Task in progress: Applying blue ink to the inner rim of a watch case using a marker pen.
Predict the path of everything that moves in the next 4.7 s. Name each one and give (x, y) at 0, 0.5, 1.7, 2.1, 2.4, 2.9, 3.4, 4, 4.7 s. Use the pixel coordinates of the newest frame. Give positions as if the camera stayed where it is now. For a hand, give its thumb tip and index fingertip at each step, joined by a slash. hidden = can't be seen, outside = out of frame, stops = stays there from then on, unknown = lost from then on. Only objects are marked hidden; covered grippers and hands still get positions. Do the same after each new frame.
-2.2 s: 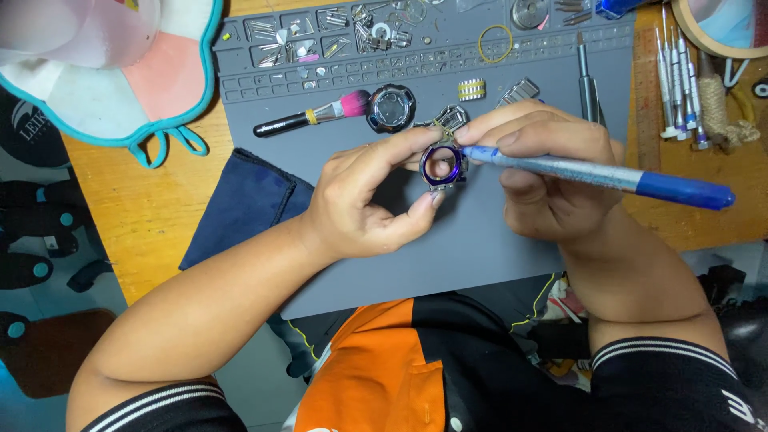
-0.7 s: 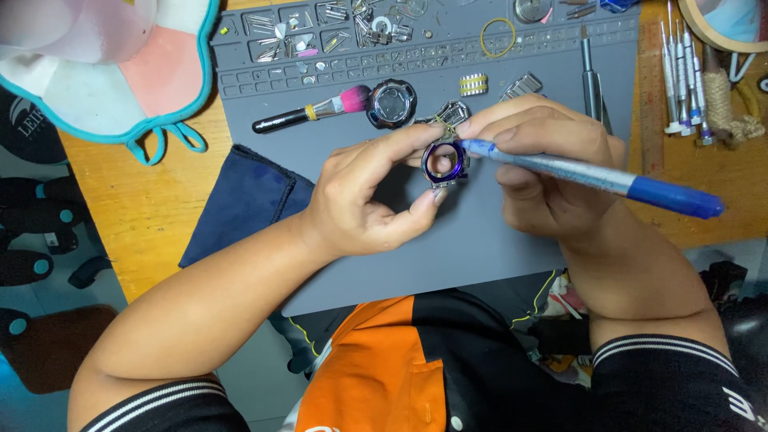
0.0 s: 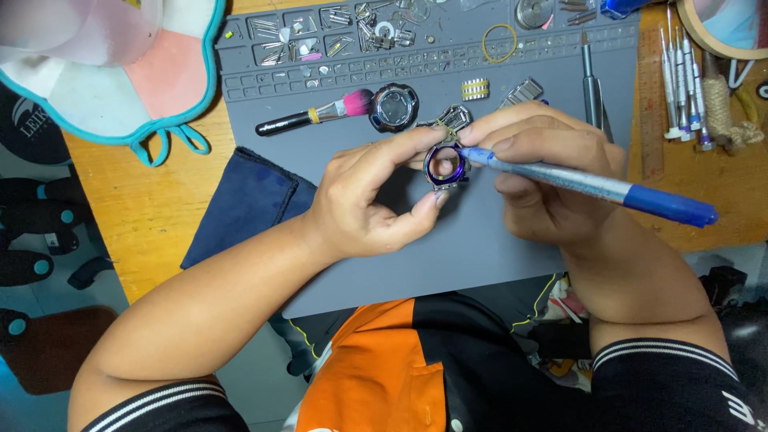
blue and silver marker pen: (588, 184) (582, 183) (580, 188) (579, 192) (580, 189) (575, 193) (571, 196) (562, 201) (562, 200)
right hand: (505, 182)/(507, 150) (504, 180)/(505, 148) (501, 181)/(502, 148) (500, 184)/(503, 152) (499, 184)/(503, 152) (495, 185)/(497, 152) (492, 187)/(496, 150) (484, 189)/(488, 157) (483, 192)/(487, 161)

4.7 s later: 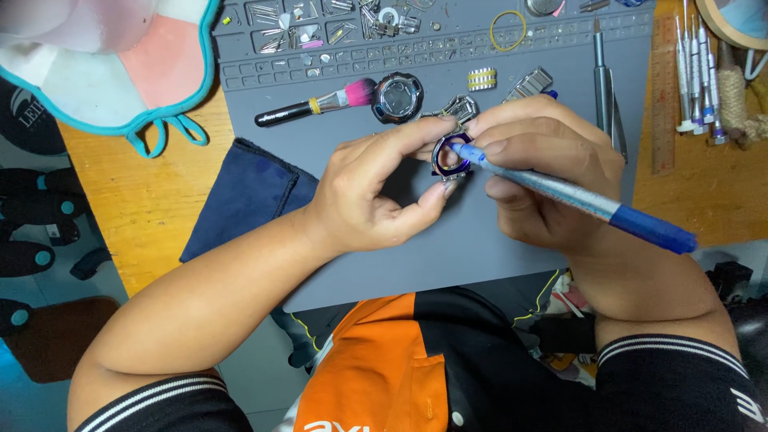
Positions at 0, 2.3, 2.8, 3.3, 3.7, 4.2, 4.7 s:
blue and silver marker pen: (575, 196) hidden hidden outside (679, 100) (662, 175) (630, 184)
ring-shaped metal watch case with blue ink: (452, 156) (434, 110) (436, 113) (435, 115) (448, 146) (463, 179) (461, 174)
left hand: (448, 184)/(445, 124) (430, 147)/(424, 83) (432, 149)/(430, 85) (431, 150)/(426, 86) (445, 175)/(437, 115) (460, 205)/(452, 151) (450, 199)/(451, 137)

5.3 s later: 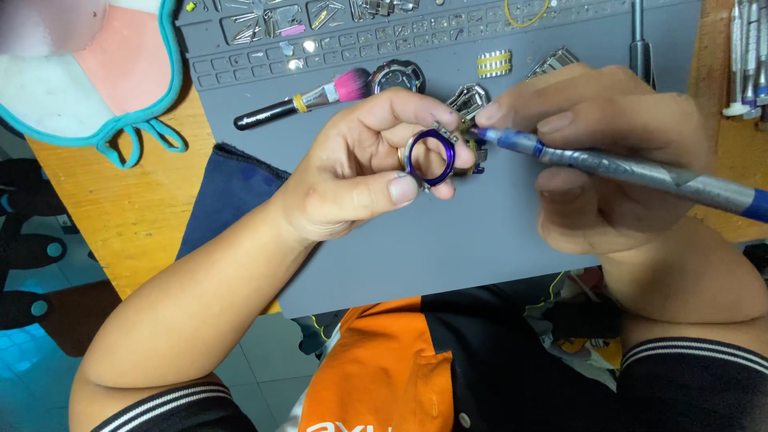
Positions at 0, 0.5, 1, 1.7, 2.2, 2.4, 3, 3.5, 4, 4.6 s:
blue and silver marker pen: (636, 172) (628, 190) (611, 208) (599, 214) (597, 208) (599, 207) (617, 192) (606, 186) (589, 190) (592, 188)
ring-shaped metal watch case with blue ink: (430, 157) (430, 153) (432, 151) (437, 148) (437, 148) (439, 148) (441, 146) stops
left hand: (414, 188)/(451, 121) (392, 154)/(471, 134) (398, 155)/(470, 136) (404, 159)/(467, 126) (409, 162)/(463, 122) (416, 167)/(463, 119) (427, 174)/(454, 114) (428, 172)/(449, 117) (427, 170)/(445, 122) (419, 166)/(446, 120)
right hand: (555, 169)/(570, 127) (531, 176)/(541, 142) (504, 183)/(518, 156) (495, 176)/(504, 151) (491, 172)/(507, 150) (497, 176)/(514, 147) (525, 164)/(531, 132) (501, 160)/(509, 133) (488, 160)/(496, 133) (491, 160)/(498, 133)

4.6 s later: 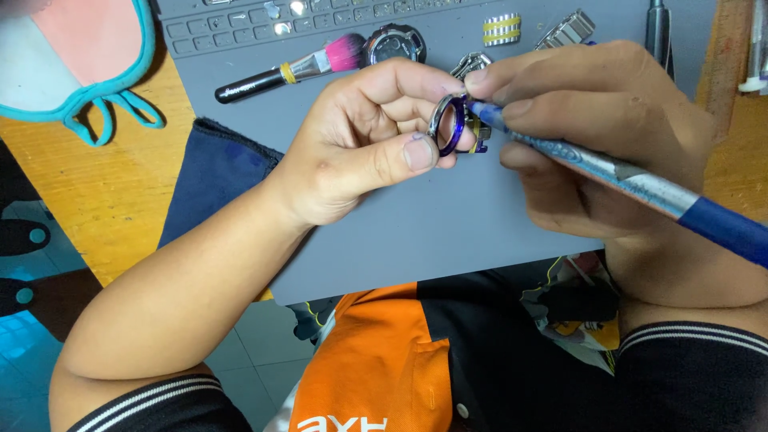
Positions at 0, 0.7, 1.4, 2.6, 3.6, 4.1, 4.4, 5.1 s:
blue and silver marker pen: (626, 179) (627, 181) (631, 170) (636, 169) (640, 169) (639, 168) (634, 172) (643, 163)
right hand: (510, 146)/(517, 116) (508, 155)/(517, 121) (513, 151)/(527, 114) (514, 153)/(527, 115) (520, 150)/(535, 113) (522, 149)/(531, 118) (515, 154)/(527, 117) (519, 144)/(536, 110)

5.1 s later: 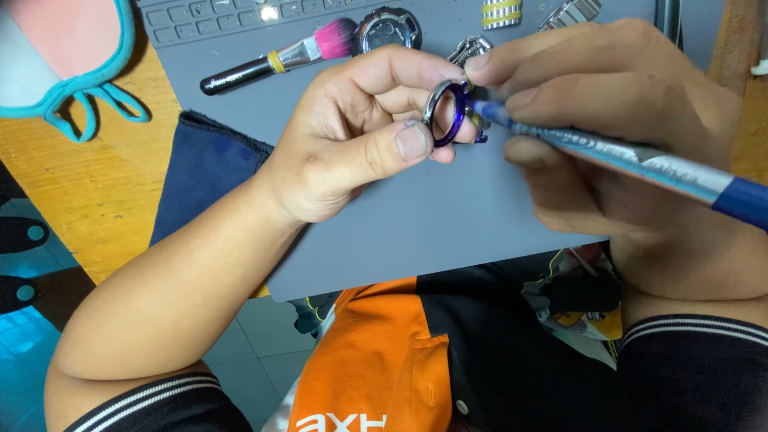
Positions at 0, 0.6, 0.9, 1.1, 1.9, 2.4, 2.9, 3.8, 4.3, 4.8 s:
blue and silver marker pen: (642, 162) (650, 165) (649, 163) (647, 163) (635, 167) (641, 164) (651, 146) (654, 145) (670, 144) (533, 155)
ring-shaped metal watch case with blue ink: (446, 113) (451, 115) (452, 113) (452, 111) (451, 105) (451, 106) (455, 109) (456, 112) (458, 115) (452, 137)
left hand: (424, 141)/(457, 84) (426, 144)/(461, 89) (426, 142)/(461, 88) (427, 135)/(461, 89) (424, 128)/(457, 86) (423, 128)/(460, 90) (430, 134)/(459, 90) (430, 141)/(463, 88) (428, 145)/(468, 92) (419, 169)/(460, 100)
right hand: (512, 143)/(530, 106) (521, 148)/(533, 111) (516, 149)/(536, 109) (516, 150)/(530, 109) (511, 148)/(522, 112) (517, 145)/(531, 107) (533, 130)/(530, 94) (536, 134)/(540, 95) (554, 127)/(567, 90) (443, 178)/(494, 134)

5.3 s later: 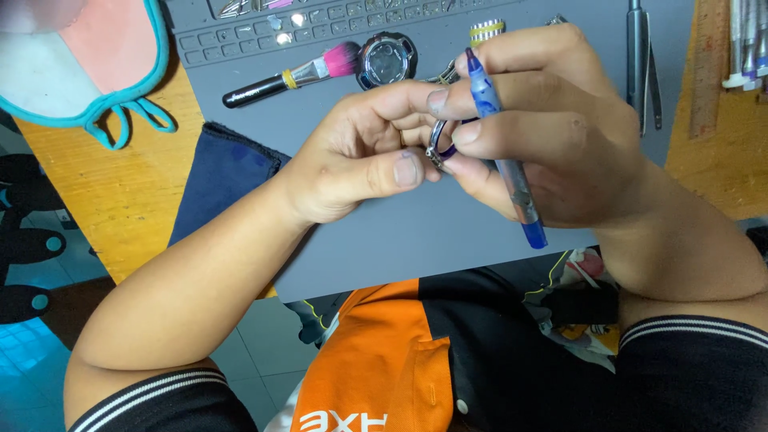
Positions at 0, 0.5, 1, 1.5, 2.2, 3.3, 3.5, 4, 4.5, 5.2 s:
blue and silver marker pen: (506, 152) (506, 176) (516, 167) (569, 146) (737, 118) (672, 70) (621, 86) (543, 133) (543, 122) (581, 112)
ring-shaped metal watch case with blue ink: (445, 139) (439, 154) (430, 119) (429, 109) (416, 86) (426, 71) (429, 73) (435, 100) (445, 109) (459, 116)
left hand: (418, 173)/(460, 114) (424, 178)/(486, 130) (421, 144)/(458, 94) (412, 131)/(450, 86) (383, 95)/(451, 67) (399, 69)/(456, 62) (393, 70)/(456, 63) (410, 99)/(461, 84) (429, 105)/(467, 99) (438, 119)/(451, 99)
right hand: (451, 142)/(474, 138) (439, 170)/(466, 157) (444, 171)/(466, 133) (486, 141)/(530, 88) (568, 120)/(560, 64) (607, 69)/(604, 13) (557, 64)/(548, 19) (451, 126)/(476, 99) (461, 125)/(469, 92) (490, 130)/(503, 80)

